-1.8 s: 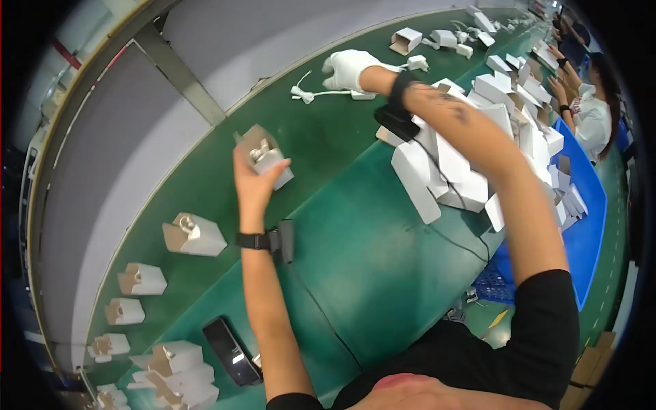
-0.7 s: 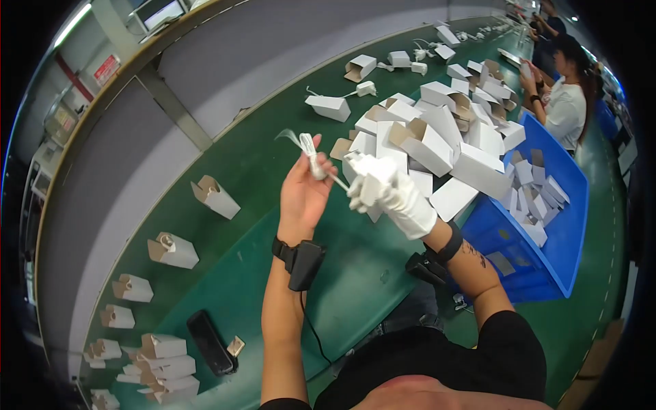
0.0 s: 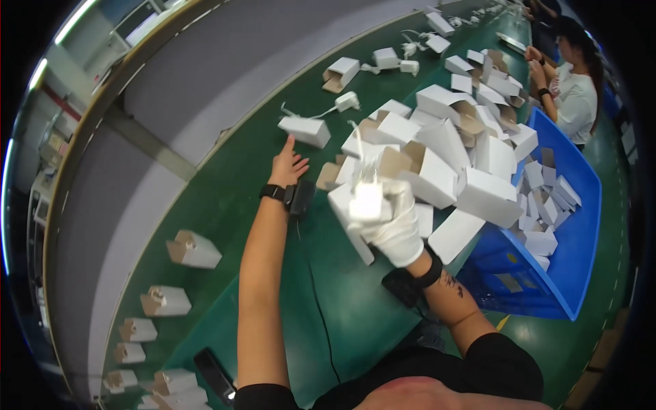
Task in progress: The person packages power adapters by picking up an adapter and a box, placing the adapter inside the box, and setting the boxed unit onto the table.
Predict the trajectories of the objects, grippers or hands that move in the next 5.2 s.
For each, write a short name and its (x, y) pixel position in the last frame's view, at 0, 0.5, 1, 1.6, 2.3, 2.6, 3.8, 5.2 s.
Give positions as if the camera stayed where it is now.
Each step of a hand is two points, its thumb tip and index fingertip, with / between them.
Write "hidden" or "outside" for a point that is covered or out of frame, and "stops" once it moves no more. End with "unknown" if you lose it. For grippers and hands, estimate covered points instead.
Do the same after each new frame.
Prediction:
white cardboard box: (304, 130) (275, 133) (256, 220) (313, 263) (225, 213) (209, 233) stops
white power adapter with cable: (367, 203) (373, 214) (381, 257) (324, 261) (220, 214) hidden hidden hidden
white power adapter with cable: (347, 101) (347, 101) (347, 101) (347, 101) (347, 101) (284, 156) (296, 383) (369, 183)
left hand: (292, 136)/(295, 151) (285, 139)/(269, 134) (235, 235)/(238, 204) (331, 280)/(313, 243) (236, 209)/(209, 194) (197, 202)/(167, 199) (231, 181)/(243, 171) (320, 127)/(316, 119)
right hand: (349, 221)/(373, 188) (348, 257)/(362, 182) (383, 282)/(346, 254) (343, 258)/(336, 251) (342, 116)/(339, 108) (313, 144)/(310, 137) (298, 205)/(290, 184) (338, 226)/(342, 192)

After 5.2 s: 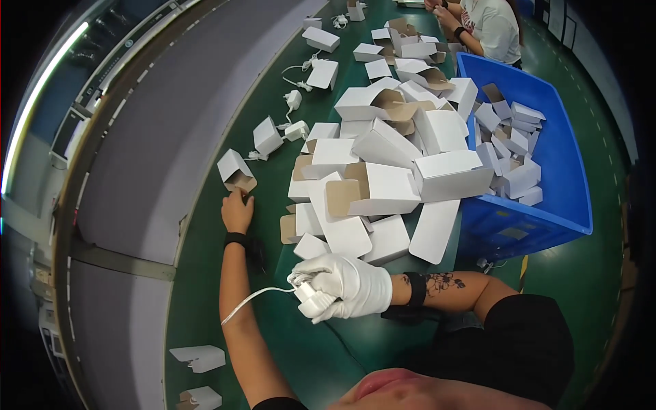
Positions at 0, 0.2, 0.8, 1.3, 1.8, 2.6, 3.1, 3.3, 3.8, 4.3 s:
white cardboard box: (237, 171) (237, 171) (237, 199) (267, 310) (263, 311) (328, 337) (307, 343) (301, 341) (213, 325) (204, 346)
white power adapter with cable: (313, 298) (311, 299) (316, 297) (323, 295) (326, 290) (347, 334) (311, 350) (270, 346) (202, 330) hidden
white power adapter with cable: (296, 131) (296, 131) (296, 131) (296, 131) (296, 131) (296, 131) (296, 131) (296, 131) (279, 174) (223, 153)
left hand: (252, 197)/(245, 191) (240, 205)/(229, 194) (239, 220)/(235, 217) (262, 315)/(262, 294) (274, 318)/(247, 296) (344, 337)/(315, 316) (335, 344)/(297, 323) (326, 338)/(290, 321) (213, 323)/(197, 318) (208, 321)/(187, 304)
right hand: (314, 323)/(298, 284) (312, 323)/(298, 284) (316, 316)/(299, 279) (316, 311)/(309, 277) (346, 290)/(299, 277) (371, 319)/(338, 313) (330, 330)/(321, 325) (322, 335)/(316, 332) (287, 170)/(286, 168) (250, 160)/(240, 154)

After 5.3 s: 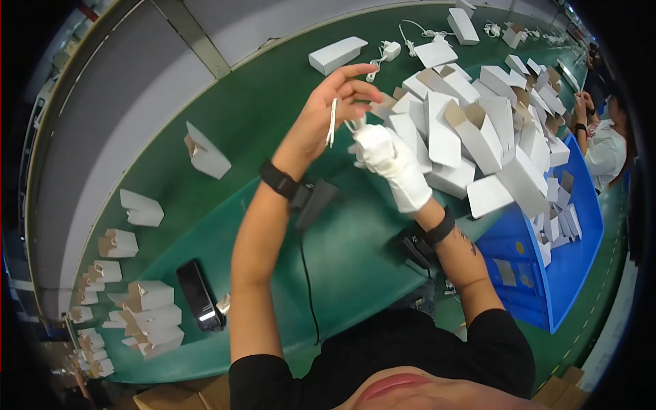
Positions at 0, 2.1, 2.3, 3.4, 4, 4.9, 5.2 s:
white cardboard box: (336, 54) (242, 122) (251, 128) stops
white cardboard box: hidden hidden hidden (419, 144) (409, 152) (395, 174) (302, 100)
white power adapter with cable: (371, 140) (243, 120) hidden hidden hidden hidden hidden
white power adapter with cable: (391, 49) (354, 58) (350, 53) (397, 189) (480, 213) (408, 174) (302, 99)
left hand: (357, 95)/(368, 68) (254, 111)/(231, 95) (266, 92)/(246, 79) (403, 138)/(410, 130) (393, 156)/(418, 123) (405, 201)/(404, 155) (324, 115)/(303, 78)
right hand: (362, 154)/(361, 140) (348, 54)/(366, 58) (345, 47)/(349, 47) (381, 200)/(399, 155) (486, 225)/(457, 185) (410, 190)/(406, 182) (393, 59)/(398, 58)

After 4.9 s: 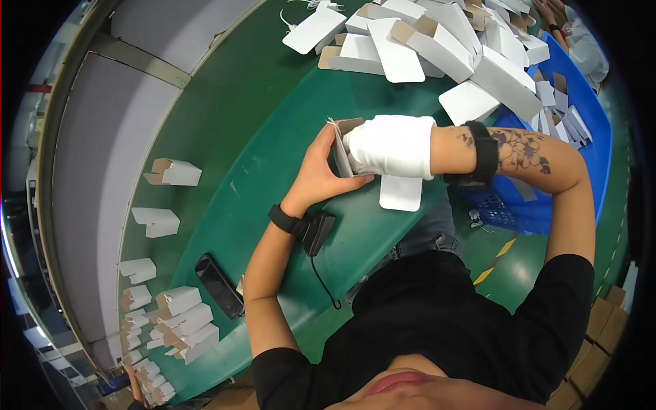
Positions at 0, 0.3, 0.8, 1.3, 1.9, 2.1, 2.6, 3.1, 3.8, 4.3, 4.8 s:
white cardboard box: (346, 149) (217, 111) (214, 116) (204, 119) stops
white cardboard box: (314, 30) (314, 30) (314, 30) (314, 30) (314, 30) (314, 30) (303, 56) (253, 82) (336, 112) (350, 110) (240, 82)
white power adapter with cable: (352, 149) (221, 106) (215, 110) hidden hidden hidden hidden hidden hidden hidden hidden
white power adapter with cable: hidden hidden (324, 4) outside (370, 65) (348, 86) (405, 72) (413, 69) (372, 91) (351, 101) (240, 80)
left hand: (367, 178)/(349, 122) (246, 116)/(210, 89) (221, 126)/(173, 116) (261, 76)/(277, 66) (295, 56)/(302, 41) (333, 46)/(331, 27) (292, 73)/(288, 38) (285, 83)/(259, 61) (353, 140)/(341, 89) (369, 130)/(346, 81) (253, 79)/(228, 69)
right hand: (364, 167)/(359, 156) (310, 13)/(318, 9) (317, 21)/(326, 17) outside (356, 90)/(348, 67) (344, 102)/(340, 68) (393, 103)/(394, 57) (431, 67)/(383, 64) (387, 94)/(356, 91) (353, 104)/(348, 96) outside

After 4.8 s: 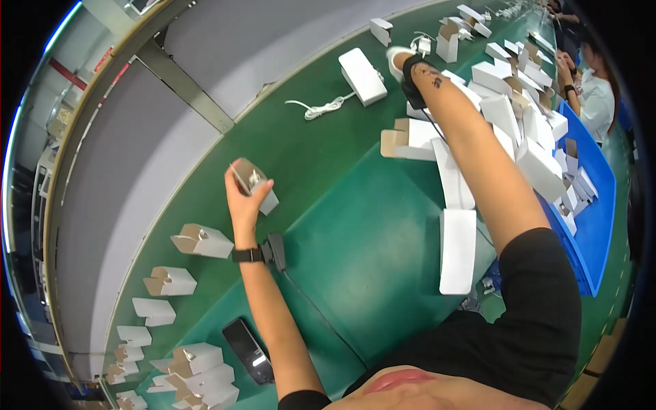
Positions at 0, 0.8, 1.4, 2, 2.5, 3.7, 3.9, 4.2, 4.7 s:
white cardboard box: (254, 187) (230, 216) stops
white cardboard box: (362, 76) (362, 76) (362, 76) (362, 76) (340, 126) (288, 156) (289, 161) (275, 171) (275, 171)
white cardboard box with long flap: (458, 251) (442, 246) (427, 198) stops
white power adapter with cable: hidden (302, 27) (393, 123) (428, 143) (468, 147) (278, 148) (280, 157) (270, 165) (270, 165)
white power adapter with cable: (422, 45) (422, 45) (422, 45) (422, 45) (422, 45) hidden hidden (367, 75) (357, 14)
left hand: (269, 182)/(241, 163) (445, 276)/(469, 250) (315, 155)/(340, 134) (363, 115)/(354, 106) (334, 150)/(327, 127) (307, 156)/(275, 143) (286, 156)/(250, 147) (253, 153)/(215, 146) (377, 137)/(390, 131)
right hand: (379, 65)/(377, 59) (300, 41)/(310, 29) (422, 164)/(388, 131) (418, 167)/(417, 144) (478, 163)/(450, 131) (377, 65)/(382, 62) (383, 73)/(389, 68) (371, 67)/(379, 63) (327, 29)/(331, 24)

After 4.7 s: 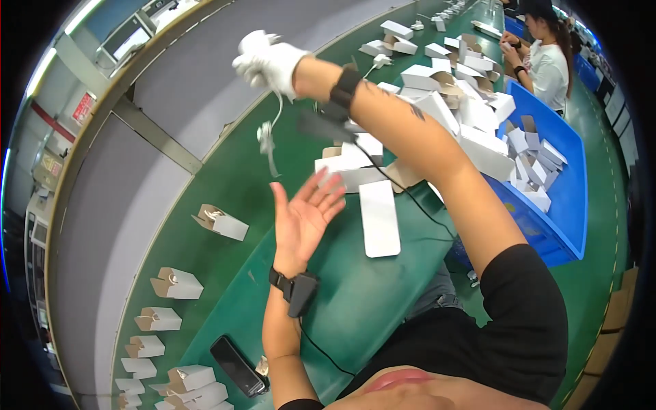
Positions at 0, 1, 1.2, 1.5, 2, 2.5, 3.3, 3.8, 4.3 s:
white cardboard box: (308, 66) (308, 66) (308, 66) (287, 84) (298, 171) (295, 220) (330, 250) (319, 245) (270, 200)
white power adapter with cable: (256, 45) (365, 144) (372, 158) (374, 165) (370, 154) (426, 227) (342, 247) (307, 223) (276, 200)
left hand: (297, 177)/(318, 165) (303, 117)/(301, 114) (299, 123)/(287, 112) (275, 118)/(268, 113) (279, 224)/(286, 206) (301, 246)/(289, 201) (354, 262)/(338, 219) (354, 262)/(330, 216) (301, 216)/(272, 194)
right hand: (242, 66)/(246, 59) (352, 166)/(355, 138) (362, 181)/(369, 150) (364, 186)/(371, 153) (367, 167)/(366, 139) (450, 212)/(409, 238) (357, 244)/(351, 230) (340, 245)/(339, 232) (319, 113)/(327, 114)

